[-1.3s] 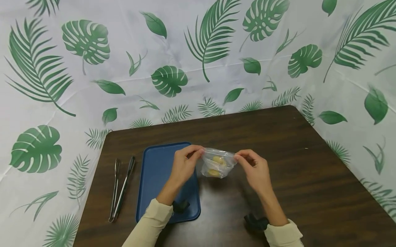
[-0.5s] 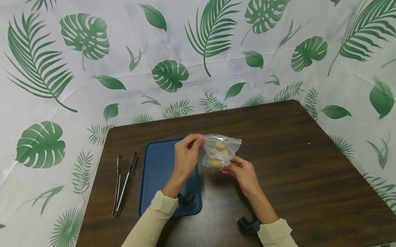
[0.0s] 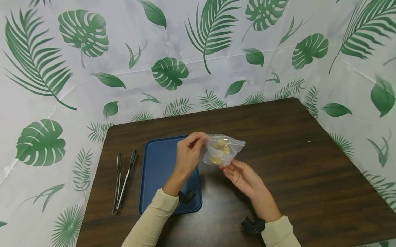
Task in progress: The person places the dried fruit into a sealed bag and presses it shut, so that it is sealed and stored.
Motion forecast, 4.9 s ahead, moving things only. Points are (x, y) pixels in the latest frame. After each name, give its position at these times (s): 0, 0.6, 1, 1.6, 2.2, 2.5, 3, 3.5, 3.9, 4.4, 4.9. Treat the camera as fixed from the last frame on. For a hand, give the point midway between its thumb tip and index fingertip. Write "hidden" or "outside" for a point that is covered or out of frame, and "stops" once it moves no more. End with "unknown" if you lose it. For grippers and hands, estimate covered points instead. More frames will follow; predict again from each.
clear zip bag of yellow dried fruit: (222, 150) (220, 154) (220, 153) (216, 151) (220, 148) (226, 143) (221, 148) (219, 152) (219, 155) (217, 149) (217, 146)
left hand: (209, 137) (208, 136) (212, 138) (204, 154) (209, 161) (210, 162) (212, 161) (215, 151) (213, 142) (210, 135) (206, 130)
right hand: (230, 159) (231, 163) (237, 149) (231, 143) (238, 139) (245, 134) (235, 137) (234, 142) (236, 144) (228, 154) (227, 159)

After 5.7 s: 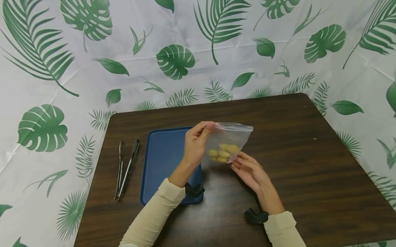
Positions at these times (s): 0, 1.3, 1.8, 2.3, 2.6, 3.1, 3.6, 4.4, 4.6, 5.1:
clear zip bag of yellow dried fruit: (226, 142) (225, 140) (226, 143) (222, 147) (222, 153) (221, 161) (221, 163) (220, 167) stops
left hand: (217, 125) (213, 122) (218, 126) (217, 131) (217, 141) (215, 149) (217, 153) (221, 156) stops
right hand: (239, 157) (239, 159) (239, 159) (242, 140) (243, 145) (240, 153) (236, 153) (225, 158) (225, 158) (230, 160)

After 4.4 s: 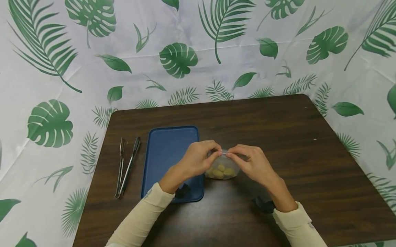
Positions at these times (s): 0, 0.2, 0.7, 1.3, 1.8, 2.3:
clear zip bag of yellow dried fruit: (223, 165) (223, 167) (224, 168) (223, 167) (230, 181) (224, 161)
left hand: (224, 155) (226, 156) (224, 157) (213, 157) (211, 173) (211, 142)
right hand: (228, 156) (227, 157) (232, 159) (241, 159) (245, 171) (232, 141)

